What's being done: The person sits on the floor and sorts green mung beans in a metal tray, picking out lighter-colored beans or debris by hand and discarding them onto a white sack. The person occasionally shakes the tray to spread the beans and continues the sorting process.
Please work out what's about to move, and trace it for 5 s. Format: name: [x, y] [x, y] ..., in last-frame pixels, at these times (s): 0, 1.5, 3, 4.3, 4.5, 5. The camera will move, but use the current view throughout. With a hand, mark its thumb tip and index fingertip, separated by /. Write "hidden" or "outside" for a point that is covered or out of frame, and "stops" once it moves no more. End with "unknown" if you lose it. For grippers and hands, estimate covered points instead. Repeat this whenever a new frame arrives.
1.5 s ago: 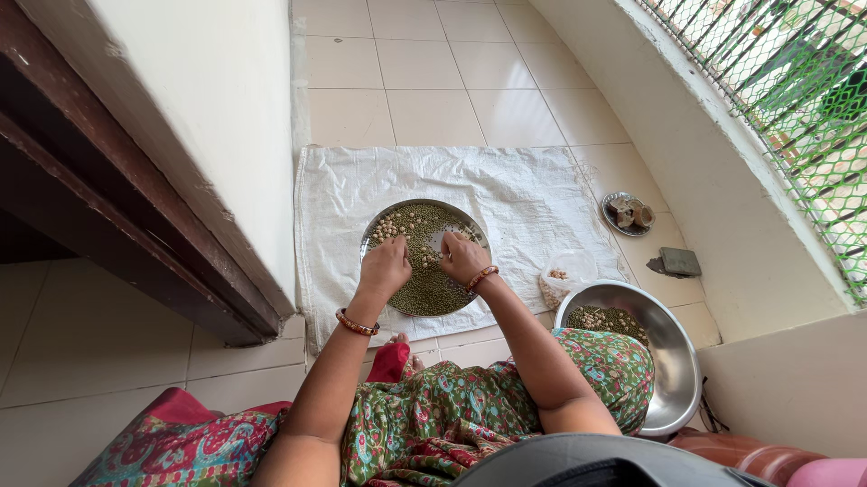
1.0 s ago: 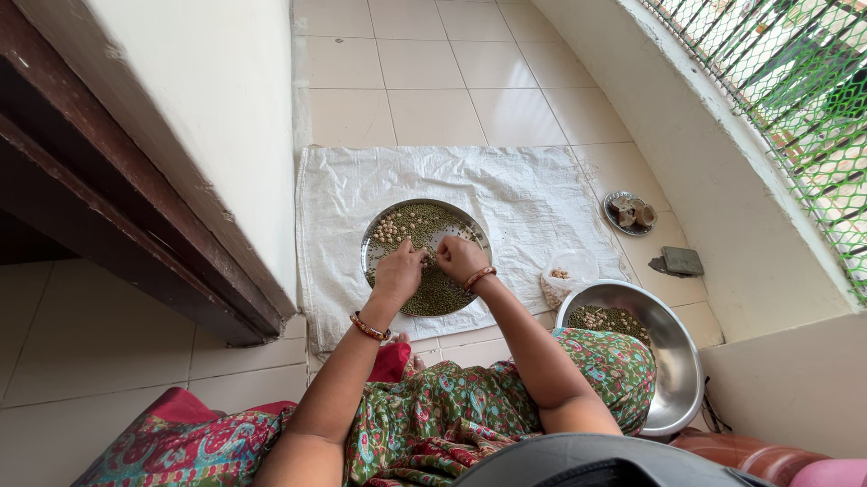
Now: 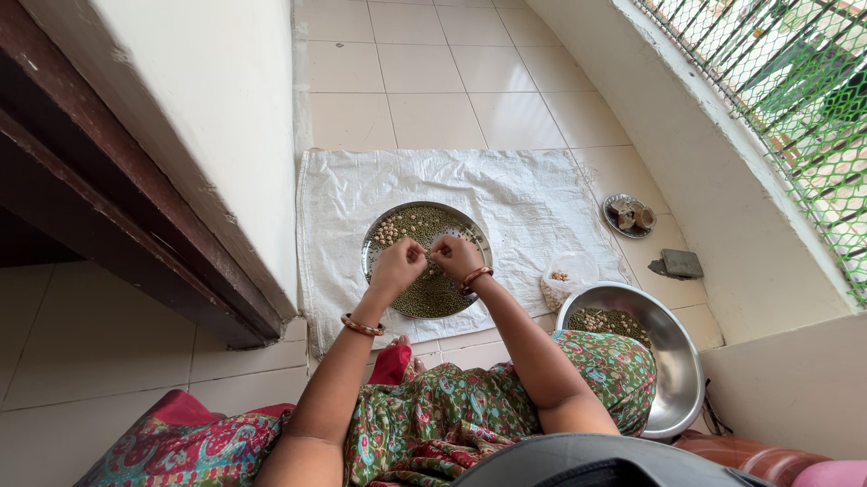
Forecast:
handful of light-colored beans: hidden hidden [373, 240] [345, 243] stops
left hand: [423, 258]/[421, 259] [402, 235]/[421, 248] [368, 219]/[377, 218] [338, 227]/[341, 221] stops
right hand: [435, 256]/[437, 255] [426, 247]/[416, 239] [420, 259]/[424, 242] [467, 260]/[457, 251] [443, 271]/[425, 268] [435, 267]/[424, 267]

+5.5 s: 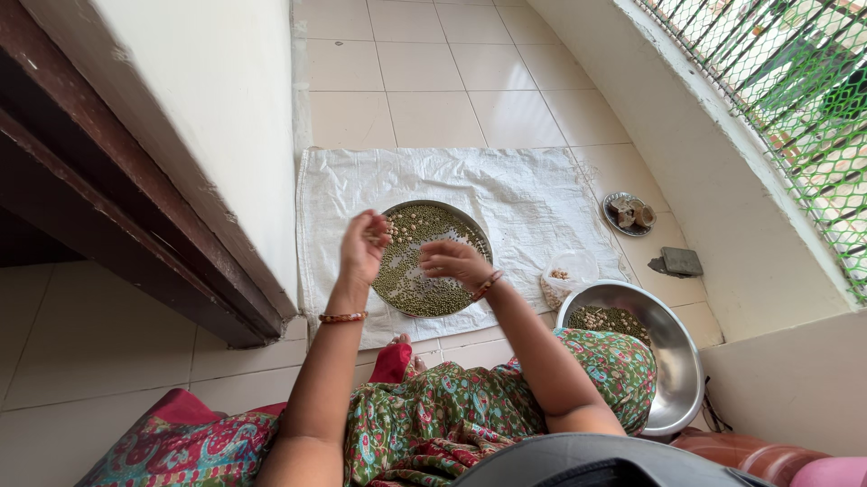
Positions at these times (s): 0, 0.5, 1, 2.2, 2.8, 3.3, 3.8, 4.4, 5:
handful of light-colored beans: [428, 239] [505, 235] [580, 231] hidden hidden hidden hidden hidden hidden
left hand: [369, 217]/[378, 215] [427, 225]/[439, 228] [373, 221]/[373, 217] [354, 225]/[371, 225] [363, 229]/[371, 224] [370, 234]/[373, 225] stops
right hand: [432, 259]/[422, 250] [427, 261]/[421, 250] [605, 215]/[587, 211] [449, 254]/[445, 241] [390, 292]/[380, 288] [464, 264]/[460, 263] [465, 240]/[457, 235] [469, 254]/[458, 247] [463, 256]/[455, 253]

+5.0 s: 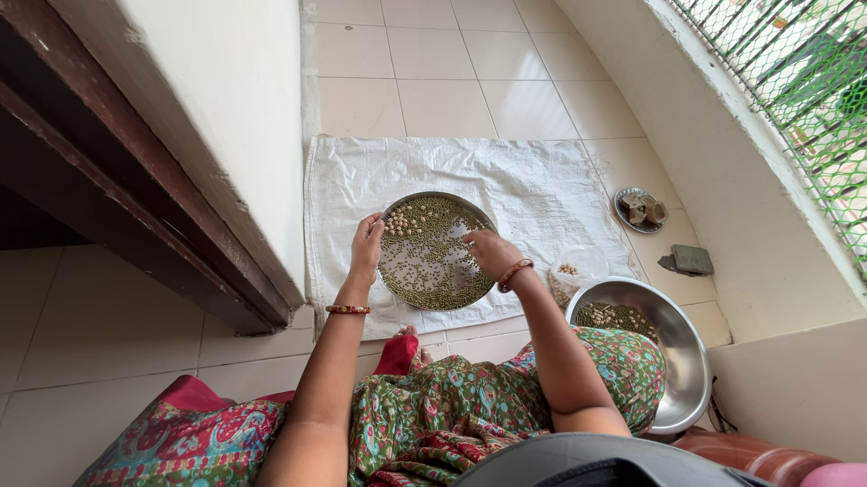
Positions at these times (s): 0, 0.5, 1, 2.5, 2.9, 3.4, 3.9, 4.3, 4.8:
left hand: [380, 221]/[384, 216] [386, 223]/[387, 213] [384, 222]/[386, 214] [401, 268]/[402, 268] [416, 258]/[414, 251] [427, 265]/[429, 255] [438, 250]/[442, 242] [387, 227]/[379, 215] [377, 229]/[372, 219]
right hand: [472, 248]/[464, 245] [447, 247]/[434, 230] [436, 237]/[426, 244] [438, 261]/[442, 259] [440, 261]/[441, 259] [455, 238]/[456, 240] [444, 253]/[432, 242] [417, 273]/[410, 272] [475, 243]/[459, 235]

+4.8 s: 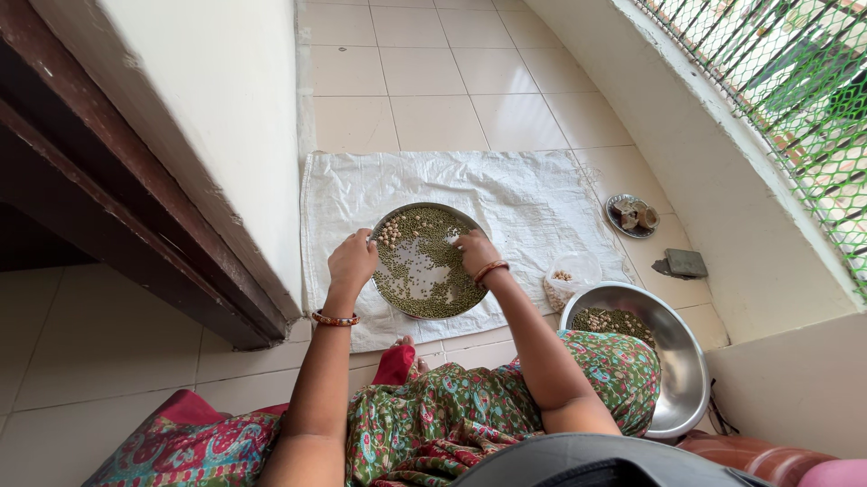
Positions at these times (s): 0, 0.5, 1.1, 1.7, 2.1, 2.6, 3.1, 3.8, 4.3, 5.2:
left hand: [372, 242]/[367, 233] [373, 242]/[367, 234] [376, 241]/[367, 229] [369, 237]/[359, 222] [394, 263]/[373, 244] [380, 257]/[374, 244] [369, 230]/[354, 221] [393, 228]/[387, 213] [375, 252]/[373, 243] [374, 252]/[378, 243]
right hand: [469, 252]/[454, 245] [522, 233]/[519, 228] [630, 236]/[606, 242] [449, 242]/[445, 232] [403, 241]/[392, 235] [420, 234]/[417, 239] [414, 279]/[407, 268] [424, 246]/[420, 248] [401, 292]/[395, 278] [410, 279]/[410, 274]

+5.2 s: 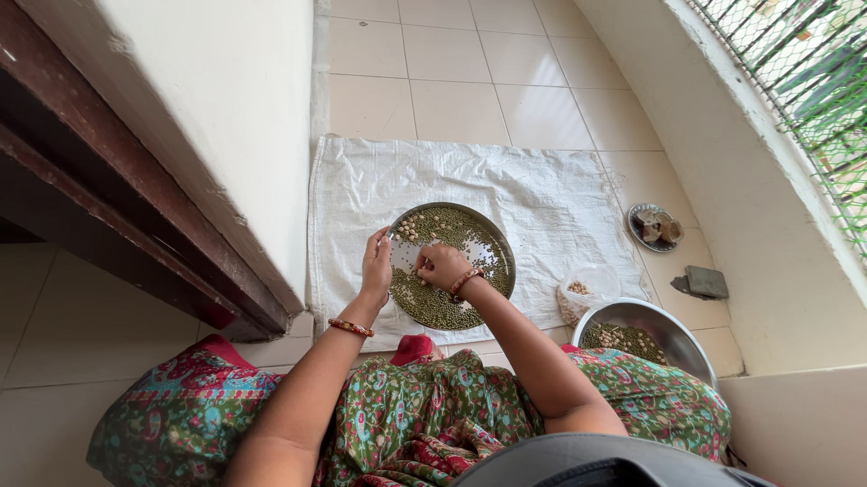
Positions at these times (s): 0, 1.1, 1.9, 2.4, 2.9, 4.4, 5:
round steel tray of mung beans: [450, 265] [438, 255] [432, 245] [438, 244] [445, 243] [450, 245] [453, 246]
left hand: [385, 239]/[390, 230] [403, 283]/[402, 269] [424, 285]/[424, 270] [377, 239]/[388, 242] [386, 230]/[386, 219] [378, 227]/[393, 214] [381, 226]/[392, 213]
right hand: [419, 270]/[421, 264] [589, 246]/[589, 240] [488, 235]/[487, 232] [493, 237]/[491, 235] [475, 235]/[473, 220] [438, 246]/[435, 235] [411, 238]/[399, 217]

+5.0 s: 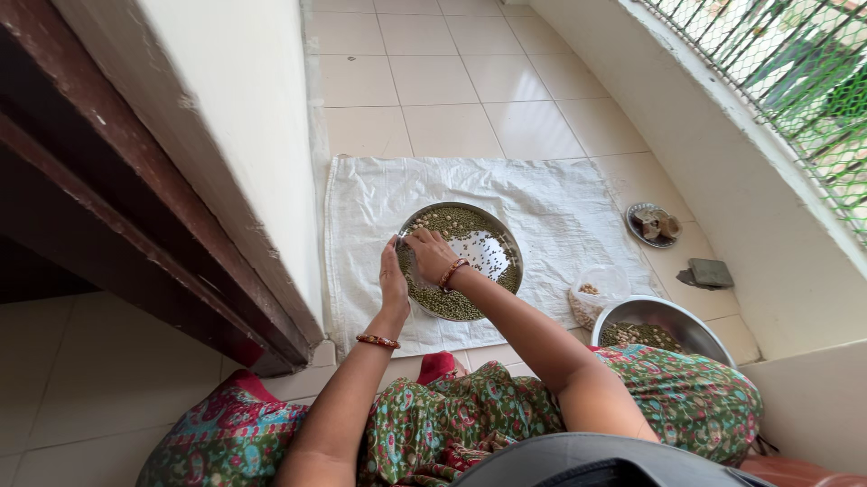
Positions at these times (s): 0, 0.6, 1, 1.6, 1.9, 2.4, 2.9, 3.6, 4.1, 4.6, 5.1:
left hand: [388, 249]/[397, 236] [395, 249]/[399, 239] [395, 251]/[396, 239] [395, 252]/[395, 239] [397, 253]/[398, 242] [394, 254]/[395, 242] [395, 252]/[395, 241] [399, 258]/[394, 231] [419, 262]/[414, 238] [426, 274]/[423, 267] [439, 257]/[439, 248]
right hand: [417, 258]/[404, 239] [469, 311]/[466, 304] [487, 264]/[482, 263] [484, 235]/[486, 216] [482, 238]/[472, 220] [468, 250]/[462, 249] [441, 277]/[445, 276] [454, 240]/[446, 232] [458, 251]/[456, 251] [443, 262]/[440, 259] [443, 256]/[431, 249]

